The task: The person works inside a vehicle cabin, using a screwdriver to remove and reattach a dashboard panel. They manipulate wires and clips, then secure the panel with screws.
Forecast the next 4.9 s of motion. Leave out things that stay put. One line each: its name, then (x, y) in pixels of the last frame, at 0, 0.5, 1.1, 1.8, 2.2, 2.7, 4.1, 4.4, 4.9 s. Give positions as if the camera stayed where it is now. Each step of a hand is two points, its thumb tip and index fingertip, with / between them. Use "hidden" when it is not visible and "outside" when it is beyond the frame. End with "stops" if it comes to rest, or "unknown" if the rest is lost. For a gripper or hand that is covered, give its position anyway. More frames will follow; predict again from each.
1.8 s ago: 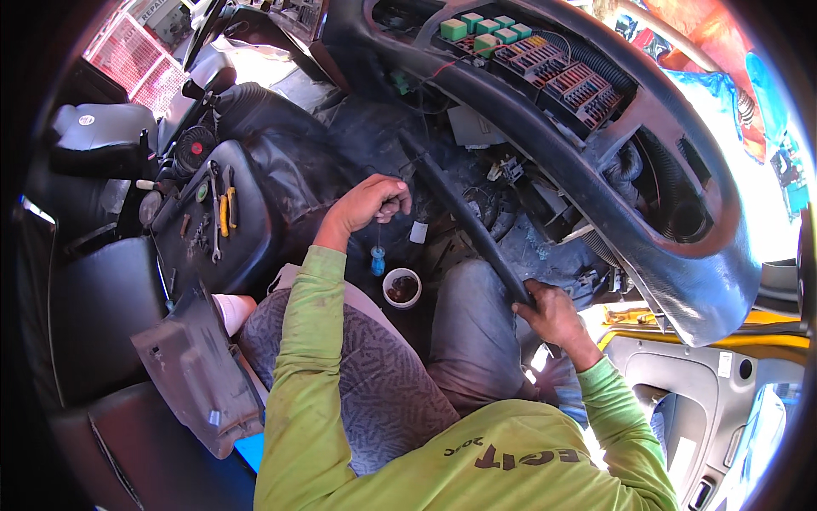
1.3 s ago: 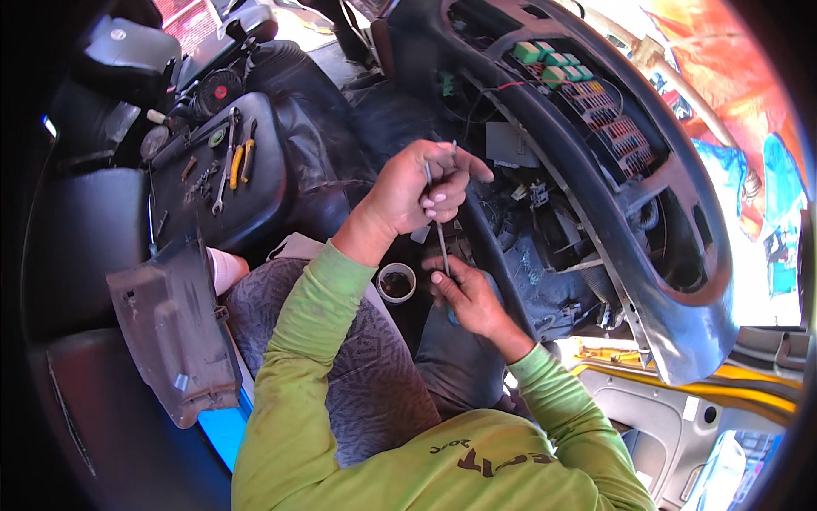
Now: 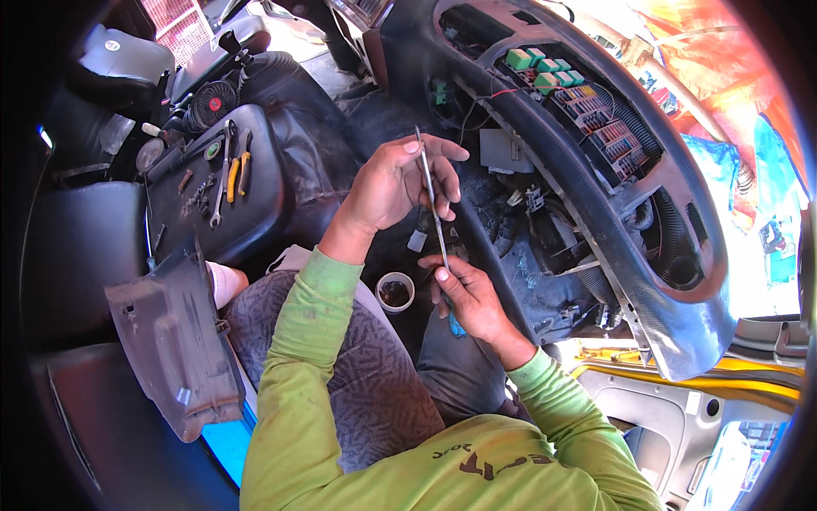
blue-handled screwdriver: (443, 249) (441, 240) (453, 188) (393, 174) (393, 191) (390, 177) stops
black dashboard panel: (483, 249) (483, 249) (483, 249) (475, 232) (502, 220) (492, 209) (489, 199) stops
small metal screw: (417, 132) (415, 119) (444, 55) (393, 99) (435, 117) (439, 114) hidden hidden hidden
left hand: (408, 138)/(460, 157) (397, 124)/(428, 110) (460, 197)/(472, 188) (392, 188)/(399, 185) (388, 197)/(390, 196) (385, 186)/(386, 184) stops
right hand: (436, 268)/(421, 266) (434, 258)/(419, 254) (444, 226)/(438, 229) (485, 266)/(499, 249) (520, 232)/(531, 208) (513, 200)/(514, 171) (511, 196)/(518, 178) stops

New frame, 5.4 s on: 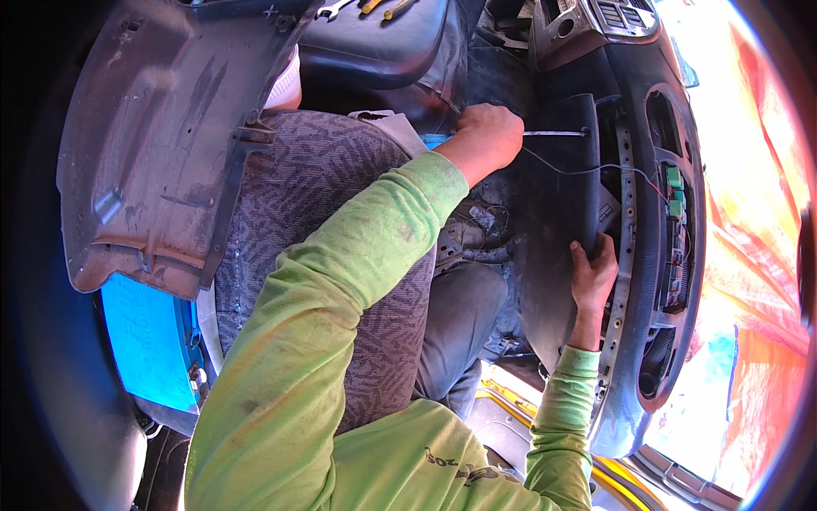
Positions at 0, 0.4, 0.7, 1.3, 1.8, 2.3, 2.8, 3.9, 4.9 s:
blue-handled screwdriver: (511, 134) (502, 126) (498, 116) (532, 94) (528, 95) (546, 105) (554, 111) (553, 89) (554, 80)
black dashboard panel: (558, 230) (555, 225) (556, 225) (581, 224) (588, 229) (583, 230) (598, 241) stops
left hand: (503, 138)/(499, 137) (496, 130)/(495, 129) (501, 120)/(504, 112) (533, 100)/(540, 95) (525, 97)/(528, 95) (549, 110)/(545, 106) (555, 115)/(551, 107) (555, 68)/(518, 75) (530, 56)/(516, 57)
right hand: (577, 244)/(590, 235) (568, 244)/(581, 235) (563, 246)/(579, 235) (596, 229)/(608, 222) (617, 221)/(618, 211) (603, 225)/(621, 208) (500, 297)/(519, 276) (590, 106)/(582, 99) (596, 105)/(589, 98)

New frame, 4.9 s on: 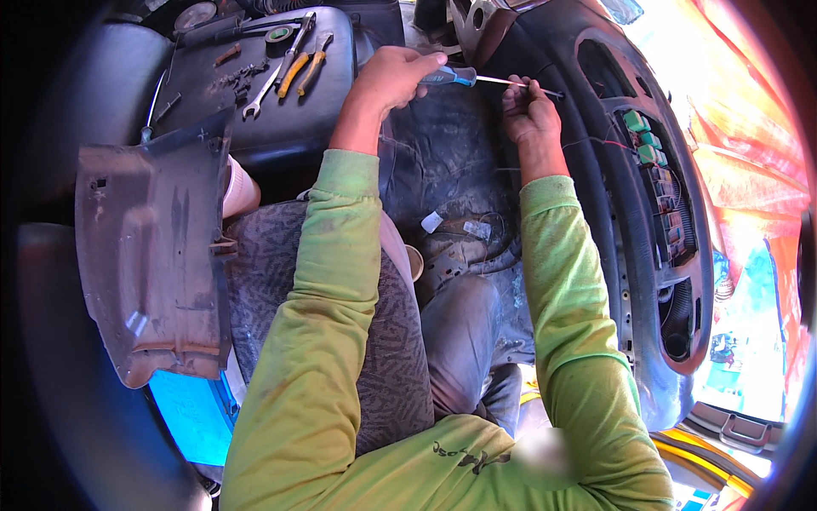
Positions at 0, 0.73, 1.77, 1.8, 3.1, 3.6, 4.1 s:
blue-handled screwdriver: (480, 78) (484, 74) (471, 83) (470, 83) (479, 79) (471, 79) (458, 73)
black dashboard panel: (581, 211) (581, 211) (581, 211) (581, 211) (575, 226) (583, 227) (576, 232)
left hand: (441, 69)/(432, 75) (374, 43)/(409, 55) (364, 71)/(396, 69) (362, 68)/(396, 67) (383, 59)/(409, 70) (377, 66)/(401, 68) (370, 60)/(387, 59)
right hand: (535, 83)/(524, 79) (542, 84)/(531, 79) (505, 165)/(503, 161) (506, 171)/(504, 166) (546, 332)/(552, 319) (555, 324)/(550, 316) (561, 321)/(556, 314)

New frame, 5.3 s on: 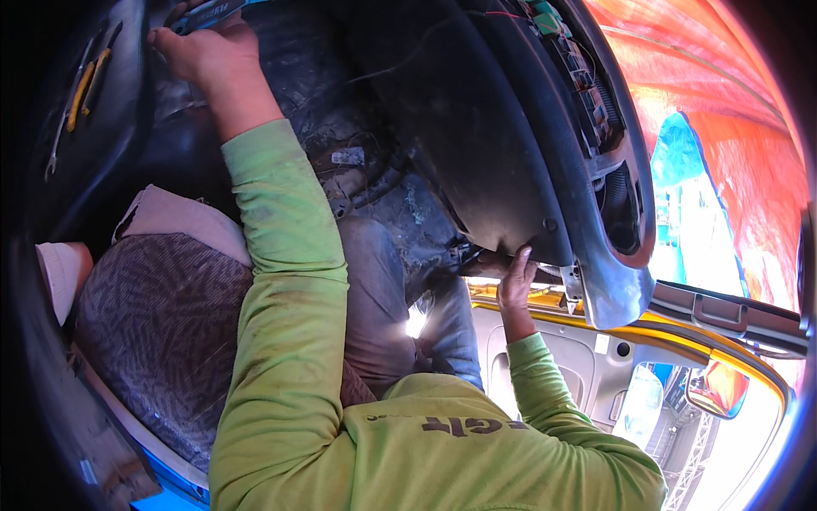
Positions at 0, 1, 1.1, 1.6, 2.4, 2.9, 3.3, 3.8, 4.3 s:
blue-handled screwdriver: (223, 8) outside outside outside outside outside outside outside outside
black dashboard panel: (462, 128) (470, 125) (470, 124) (474, 136) (469, 118) (467, 116) (465, 115) (466, 115) (457, 111)
left hand: (157, 39)/(184, 13) (145, 42)/(181, 5) (145, 40)/(181, 4) (175, 1)/outside (182, 11)/(181, 7) outside outside outside outside
right hand: (525, 246)/(504, 245) (542, 242)/(503, 258) (541, 242)/(502, 259) (543, 244)/(506, 258) (548, 244)/(525, 243) (550, 242)/(535, 234) (553, 241)/(534, 237) (553, 241)/(535, 237) (545, 241)/(522, 245)

